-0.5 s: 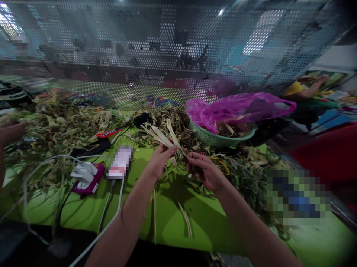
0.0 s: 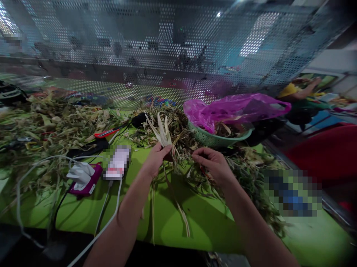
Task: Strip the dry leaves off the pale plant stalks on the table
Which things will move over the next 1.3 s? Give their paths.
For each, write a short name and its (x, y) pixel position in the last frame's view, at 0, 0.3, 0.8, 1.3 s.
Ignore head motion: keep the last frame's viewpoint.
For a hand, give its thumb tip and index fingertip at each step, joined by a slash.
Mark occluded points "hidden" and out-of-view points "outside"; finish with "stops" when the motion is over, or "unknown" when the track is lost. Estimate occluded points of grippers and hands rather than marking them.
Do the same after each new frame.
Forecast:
bunch of pale dry stalks: (166, 144) (164, 143) (160, 142) (158, 141)
left hand: (173, 146)/(172, 147) (171, 144)/(169, 147) (168, 143)/(166, 144) (166, 142)/(164, 144)
right hand: (193, 156)/(194, 157) (205, 149)/(204, 149) (199, 161)/(198, 157) (206, 172)/(203, 170)

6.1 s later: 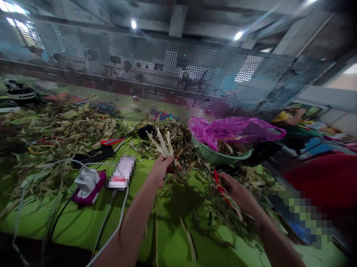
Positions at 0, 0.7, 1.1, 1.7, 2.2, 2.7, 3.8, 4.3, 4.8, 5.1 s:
bunch of pale dry stalks: (167, 154) (183, 158) (190, 161) (195, 163) (196, 165) (188, 159) (186, 160) (188, 159) (180, 168) (185, 161)
red-handled scissors: (220, 185) (205, 190) stops
left hand: (175, 156)/(174, 154) (188, 162)/(186, 166) (190, 165)/(188, 169) (191, 169)/(189, 175) (196, 174)/(193, 178) (189, 164)/(187, 169) (186, 162)/(184, 167) (185, 163)/(185, 166) (196, 176)/(190, 176) (186, 163)/(184, 166)
right hand: (215, 184)/(211, 176) (192, 158)/(185, 156) (196, 163)/(193, 160) (205, 159)/(203, 159) (203, 160)/(201, 159) (208, 156)/(204, 168) (196, 166)/(194, 164) (198, 165)/(193, 161) (188, 173)/(182, 172) (201, 161)/(198, 166)

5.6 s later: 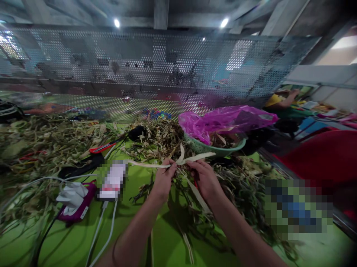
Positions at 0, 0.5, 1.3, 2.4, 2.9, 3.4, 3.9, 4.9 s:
red-handled scissors: (196, 183) (197, 185) (198, 189) hidden (197, 175) hidden hidden hidden
left hand: (177, 164)/(175, 169) (171, 160)/(170, 163) (177, 164)/(178, 166) (177, 164)/(178, 166) (179, 167)/(177, 171) (175, 164)/(174, 167) (169, 159)/(168, 163) (172, 162)/(173, 163)
right hand: (188, 163)/(189, 165) (181, 169)/(180, 172) (185, 161)/(188, 171) (182, 164)/(180, 164) (183, 169)/(182, 169) (178, 169)/(178, 167) (187, 165)/(183, 159) (178, 170)/(173, 169)

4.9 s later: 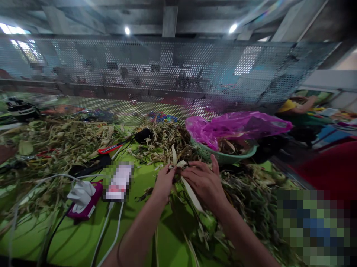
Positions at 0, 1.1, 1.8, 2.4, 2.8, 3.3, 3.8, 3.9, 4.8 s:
bunch of pale dry stalks: (178, 168) (182, 163) (180, 166) (187, 167) (188, 171) (184, 166) (186, 167) (186, 167) (182, 166)
red-handled scissors: hidden hidden hidden hidden hidden (202, 178) (203, 192) (203, 192) (206, 199)
left hand: (178, 167)/(180, 168) (184, 169)/(184, 168) (179, 170)/(181, 169) (183, 175)/(188, 173) (184, 173)/(187, 174) (183, 171)/(185, 171) (187, 172)/(190, 173) (188, 172)/(191, 172) (184, 171)/(185, 171)
right hand: (185, 175)/(180, 174) (187, 170)/(189, 174) (192, 168)/(194, 167) (192, 169)/(191, 172) (192, 169)/(189, 169) (188, 171)/(188, 173) (191, 166)/(189, 172) (192, 166)/(188, 170) (191, 171)/(190, 171)

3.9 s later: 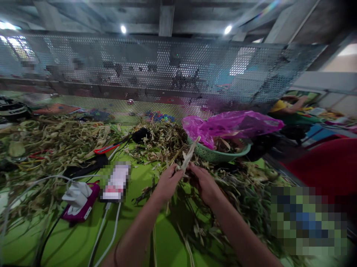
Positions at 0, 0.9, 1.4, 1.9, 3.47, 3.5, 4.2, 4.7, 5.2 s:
bunch of pale dry stalks: (183, 166) (180, 165) (181, 168) (180, 168) (173, 167) (173, 167) (179, 166) (185, 165) (180, 167)
red-handled scissors: (200, 190) (203, 197) (203, 198) (205, 201) hidden hidden hidden hidden hidden
right hand: (189, 165)/(185, 169) (188, 170)/(187, 170) (189, 172)/(188, 174) (187, 171)/(186, 170) (181, 181)/(176, 178) (184, 177)/(180, 174) (184, 172)/(185, 165) (188, 167)/(189, 168) (185, 172)/(186, 171)

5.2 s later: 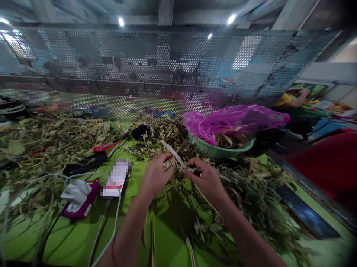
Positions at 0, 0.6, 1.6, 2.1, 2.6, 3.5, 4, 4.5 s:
bunch of pale dry stalks: (180, 164) (181, 166) (179, 161) (175, 159) (188, 168) (189, 164) (180, 161) (180, 164)
red-handled scissors: hidden hidden (208, 200) (205, 195) (203, 189) (205, 193) (205, 196) (206, 197)
left hand: (172, 164)/(173, 155) (178, 170)/(183, 174) (181, 163)/(182, 161) (173, 158)/(175, 162) (188, 168)/(193, 168) (195, 177)/(196, 177) (183, 166)/(185, 163) (178, 169)/(184, 167)
right hand: (185, 169)/(186, 168) (184, 170)/(185, 166) (186, 170)/(190, 178) (188, 169)/(187, 173) (192, 162)/(192, 163) (195, 163)/(192, 160) (188, 167)/(185, 168) (189, 167)/(187, 169)

